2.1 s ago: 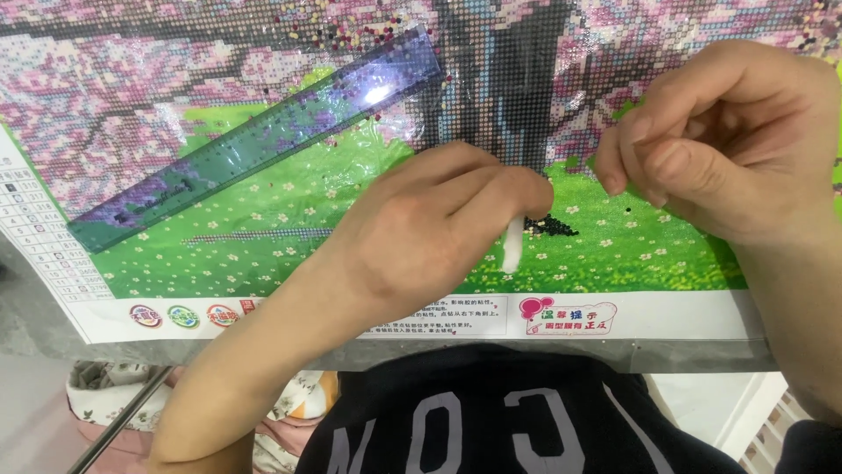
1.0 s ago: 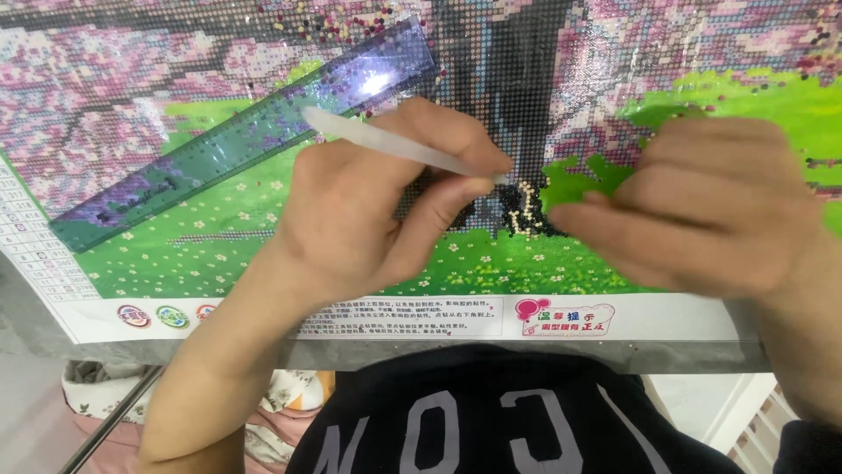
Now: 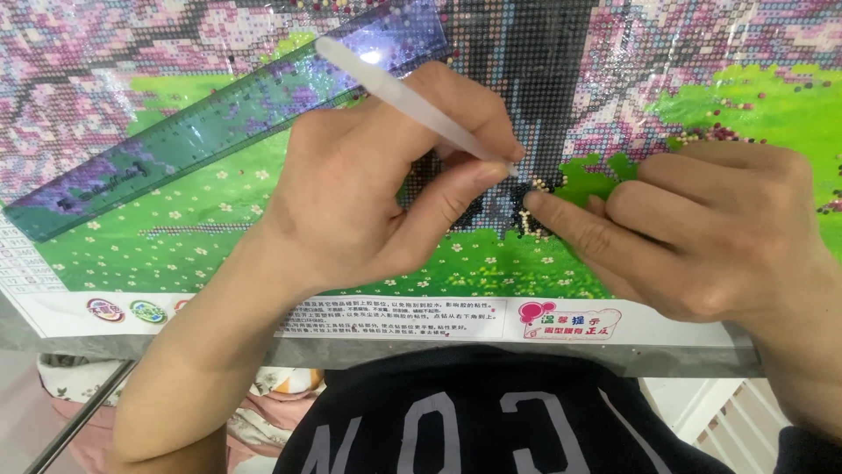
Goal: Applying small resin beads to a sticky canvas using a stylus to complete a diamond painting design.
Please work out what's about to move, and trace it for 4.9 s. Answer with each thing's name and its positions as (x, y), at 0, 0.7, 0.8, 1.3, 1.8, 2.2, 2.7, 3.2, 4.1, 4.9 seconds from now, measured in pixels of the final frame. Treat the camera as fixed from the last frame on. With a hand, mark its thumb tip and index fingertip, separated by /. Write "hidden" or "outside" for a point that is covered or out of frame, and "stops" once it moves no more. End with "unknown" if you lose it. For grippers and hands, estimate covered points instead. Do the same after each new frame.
translucent white stylus pen: (416, 107) (449, 128) (469, 146) (485, 156) (432, 103) (435, 104) (441, 101) (486, 134) (481, 144) (488, 147)
left hand: (497, 159)/(501, 145) (499, 178)/(504, 174) (507, 188)/(510, 176) (511, 191)/(514, 169) (505, 170)/(507, 158) (498, 166)/(493, 147) (496, 166)/(490, 156) (513, 176)/(508, 163) (516, 179)/(507, 170) (520, 187)/(511, 176)
right hand: (553, 195)/(546, 203) (540, 200)/(554, 217) (542, 201)/(555, 217) (548, 198)/(544, 214) (537, 203)/(545, 212) (543, 199)/(529, 203) (570, 217)/(536, 195) (547, 195)/(536, 202) (541, 195)/(542, 205) (549, 198)/(533, 198)

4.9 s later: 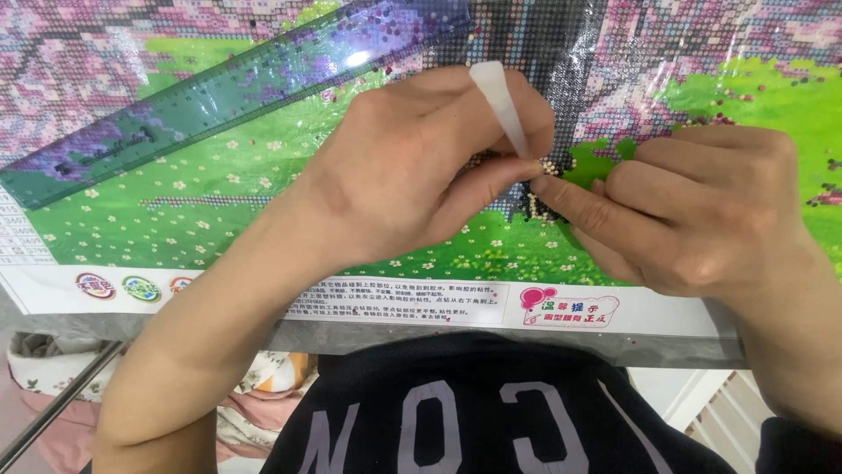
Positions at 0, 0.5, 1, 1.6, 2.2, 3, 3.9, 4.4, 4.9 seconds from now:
translucent white stylus pen: (509, 118) (492, 105) (501, 112) (484, 99) (498, 161) (500, 156) (489, 100) (510, 92) (491, 86)
left hand: (539, 158)/(530, 148) (537, 151)/(526, 141) (537, 154)/(527, 140) (532, 153)/(522, 144) (533, 164)/(535, 155) (531, 154)/(530, 158) (523, 147)/(525, 149) (520, 149)/(528, 137) (511, 143)/(524, 136)
right hand: (559, 179)/(542, 179) (558, 182)/(543, 183) (557, 181)/(543, 183) (582, 172)/(553, 175) (586, 173)/(546, 175) (598, 172)/(545, 174) (587, 171)/(551, 178) (586, 171)/(550, 178) (573, 173)/(538, 175)

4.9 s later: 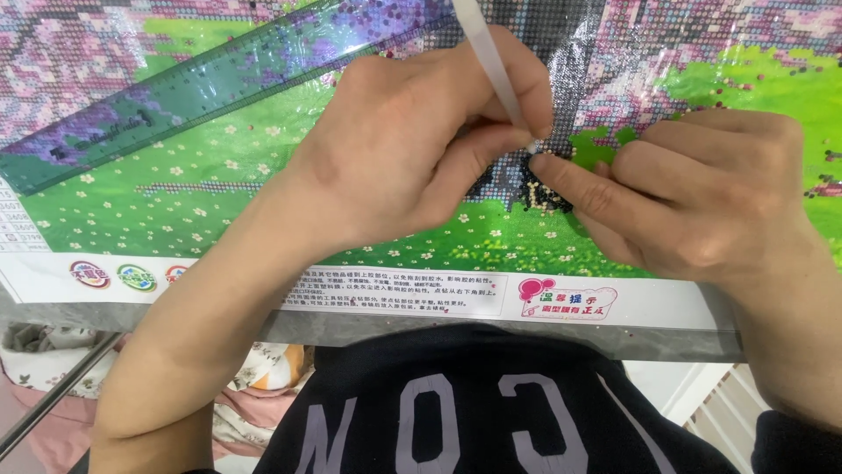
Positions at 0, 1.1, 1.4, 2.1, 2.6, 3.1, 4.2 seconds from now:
translucent white stylus pen: (495, 68) (522, 71) (523, 74) (482, 143) (483, 180) (487, 200) (447, 155)
left hand: (514, 126)/(528, 118) (533, 130)/(547, 89) (534, 133)/(549, 100) (543, 160)/(555, 157) (529, 176)/(538, 183) (526, 175)/(533, 184) (530, 180)/(513, 195)
right hand: (575, 161)/(539, 163) (580, 160)/(550, 169) (577, 162)/(549, 166) (595, 177)/(586, 177) (588, 177)/(595, 183) (591, 182)/(586, 182) (580, 180)/(587, 180)

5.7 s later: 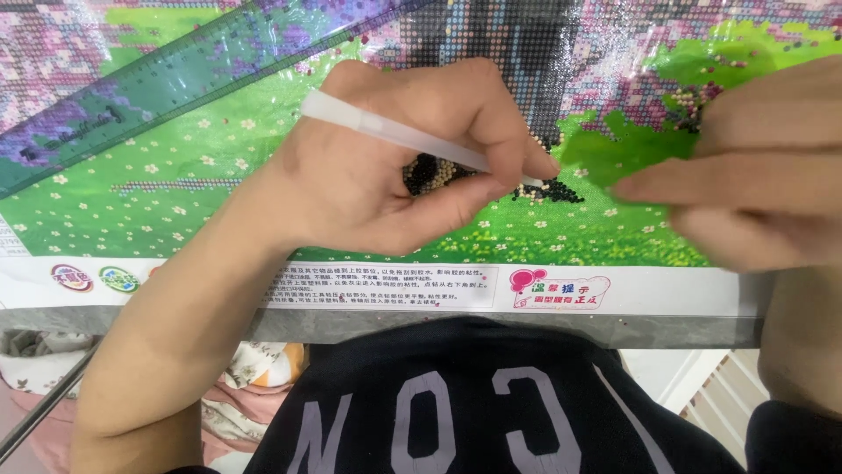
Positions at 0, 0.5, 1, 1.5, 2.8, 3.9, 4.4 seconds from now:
translucent white stylus pen: (421, 142) (379, 121) (367, 158) (362, 248) (359, 199) (370, 93) (372, 70)
left hand: (504, 174)/(495, 182) (488, 171)/(480, 165) (486, 204)/(485, 193) (476, 229)/(498, 237) (487, 176)/(493, 198) (482, 170)/(474, 149) (444, 134)/(425, 101)
right hand: (680, 164)/(617, 188) (838, 149)/outside (716, 224)/(720, 208) (604, 203)/(581, 171) (605, 192)/(579, 154) (750, 123)/(726, 81) (824, 105)/(764, 47)

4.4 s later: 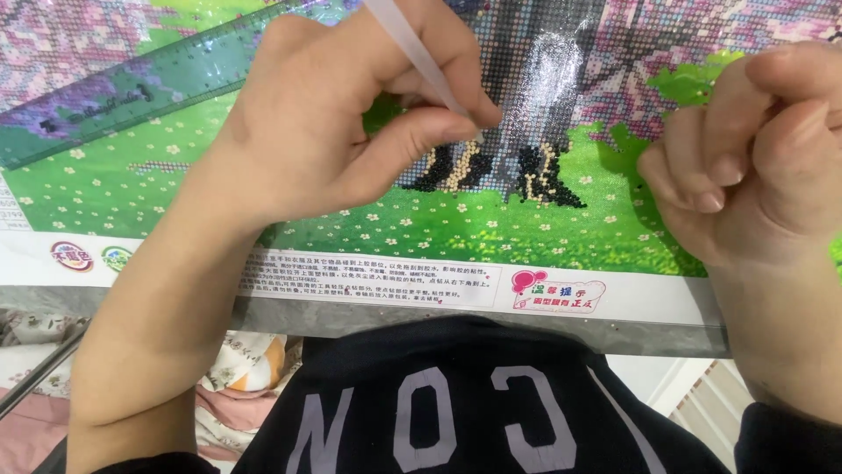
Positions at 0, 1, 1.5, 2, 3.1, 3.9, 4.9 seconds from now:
translucent white stylus pen: (421, 61) (414, 76) (413, 80) (461, 110) (495, 143) (459, 93) (463, 94)
left hand: (480, 124)/(467, 92) (449, 130)/(445, 123) (476, 137)/(472, 125) (495, 133)/(493, 146) (508, 107)/(489, 173) (489, 141)/(494, 138) (486, 145)/(495, 135)
right hand: (810, 120)/(762, 67) (710, 153)/(686, 106) (699, 150)/(679, 110) (694, 150)/(675, 111) (552, 187)/(537, 189) (533, 168)/(513, 172) (534, 166)/(519, 169)

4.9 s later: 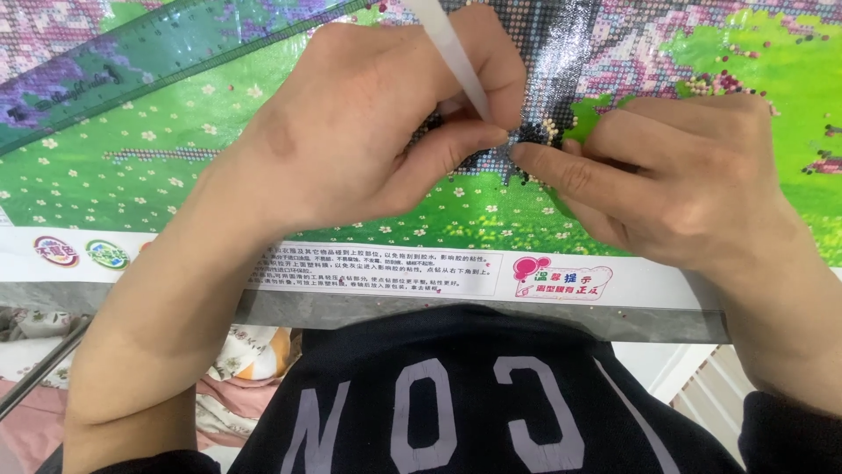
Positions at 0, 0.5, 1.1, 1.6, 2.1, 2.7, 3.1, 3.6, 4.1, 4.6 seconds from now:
translucent white stylus pen: (459, 63) (459, 68) (454, 67) (443, 65) (439, 58) (432, 50) (389, 33) (377, 85) (427, 340) (443, 318)
left hand: (486, 121)/(495, 109) (472, 128)/(493, 119) (472, 128)/(487, 123) (479, 123)/(479, 111) (484, 124)/(482, 109) (467, 130)/(477, 111) (475, 143)/(460, 122) (472, 188)/(458, 172) (543, 363)/(537, 362) (544, 356)/(523, 345)
right hand: (539, 144)/(523, 149) (530, 142)/(527, 150) (552, 119)/(503, 145) (568, 126)/(493, 155) (528, 163)/(495, 181) (551, 131)/(514, 142) (564, 139)/(516, 154) (499, 234)/(465, 232) (569, 308)/(605, 256) (548, 312)/(591, 279)

